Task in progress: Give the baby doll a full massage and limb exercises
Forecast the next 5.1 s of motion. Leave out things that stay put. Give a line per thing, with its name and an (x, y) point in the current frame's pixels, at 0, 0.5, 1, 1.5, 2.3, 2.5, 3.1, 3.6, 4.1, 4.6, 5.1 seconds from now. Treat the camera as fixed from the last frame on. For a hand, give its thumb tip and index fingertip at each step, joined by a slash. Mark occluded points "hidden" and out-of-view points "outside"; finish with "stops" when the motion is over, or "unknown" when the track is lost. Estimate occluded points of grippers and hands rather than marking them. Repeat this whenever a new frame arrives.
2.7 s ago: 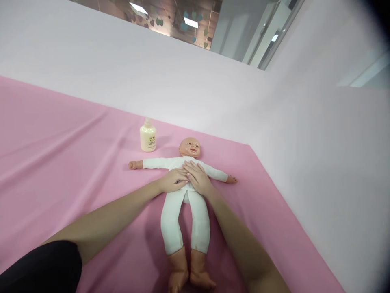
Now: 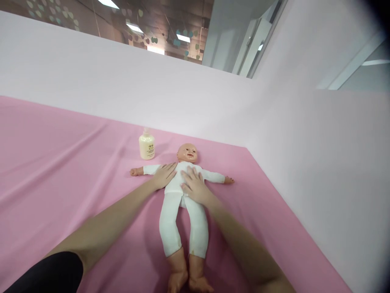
left hand: (175, 171)/(178, 165) (176, 172)/(178, 165) (185, 179)/(185, 168) (209, 251)/(217, 237) (178, 171)/(182, 165) (175, 169)/(180, 165) (177, 171)/(180, 164) (182, 176)/(180, 166) (202, 204)/(197, 184) (210, 250)/(217, 239) (206, 268)/(215, 260)
right hand: (181, 184)/(182, 172) (162, 216)/(156, 207) (195, 174)/(192, 166) (198, 172)/(195, 164) (184, 183)/(186, 170) (169, 208)/(167, 189) (172, 204)/(165, 199) (193, 178)/(190, 169) (196, 176)/(194, 167) (194, 177)/(196, 167) (169, 208)/(161, 199)

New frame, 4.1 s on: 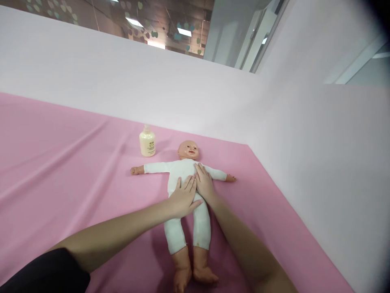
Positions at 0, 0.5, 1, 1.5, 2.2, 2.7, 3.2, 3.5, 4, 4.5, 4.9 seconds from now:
left hand: (203, 201)/(198, 181) (210, 246)/(217, 235) (206, 263)/(215, 255) (211, 276)/(211, 268) (196, 194)/(201, 195) (203, 227)/(213, 218) (212, 280)/(211, 271) (204, 207)/(209, 204) (195, 194)/(202, 193) (202, 220)/(211, 206) (207, 257)/(216, 244)
right hand: (197, 174)/(195, 164) (195, 174)/(197, 164) (170, 204)/(162, 195) (183, 180)/(180, 170) (195, 173)/(193, 163) unknown

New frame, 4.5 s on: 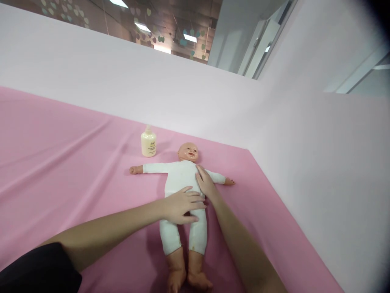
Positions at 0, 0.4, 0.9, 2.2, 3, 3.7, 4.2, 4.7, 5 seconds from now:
left hand: (198, 223)/(208, 209) (202, 261)/(212, 248) (204, 216)/(209, 219) (186, 179)/(191, 175) (183, 174)/(187, 167) (176, 170)/(177, 164) (165, 165)/(165, 163) (175, 170)/(177, 164) (182, 178)/(186, 167)
right hand: (197, 173)/(195, 164) (197, 173)/(196, 164) (197, 173)/(196, 164) (191, 179)/(195, 170) (189, 175)/(188, 166) (201, 173)/(201, 168) (208, 173)/(208, 173) (197, 173)/(198, 166) (186, 180)/(188, 167)

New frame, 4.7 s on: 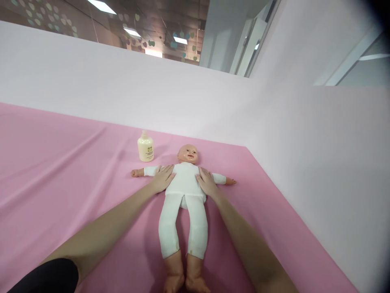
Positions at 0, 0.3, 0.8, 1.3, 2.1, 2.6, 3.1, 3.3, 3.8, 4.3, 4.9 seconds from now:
left hand: (175, 173)/(176, 167) (182, 180)/(185, 169) (177, 174)/(179, 167) (165, 169)/(164, 167) (154, 163)/(156, 166) (138, 160)/(138, 155) unknown
right hand: (197, 175)/(197, 167) (186, 182)/(187, 169) (193, 176)/(192, 167) (210, 174)/(209, 175) (223, 172)/(227, 169) (228, 171)/(239, 168) (210, 170)/(220, 161) (212, 170)/(223, 160) (206, 176)/(202, 165) (210, 169)/(222, 162) (205, 173)/(205, 166)

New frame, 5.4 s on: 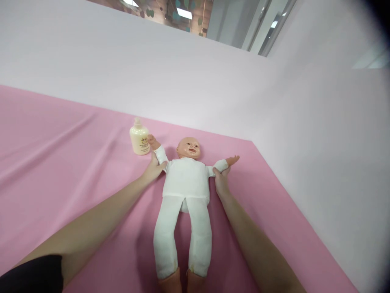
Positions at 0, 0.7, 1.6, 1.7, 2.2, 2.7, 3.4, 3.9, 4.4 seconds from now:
left hand: (168, 161)/(163, 151) (168, 161)/(163, 153) (166, 158)/(162, 151) (164, 156)/(160, 150) (166, 168)/(178, 158) (161, 154)/(147, 142) (171, 164)/(178, 155) (165, 159)/(160, 144) unknown

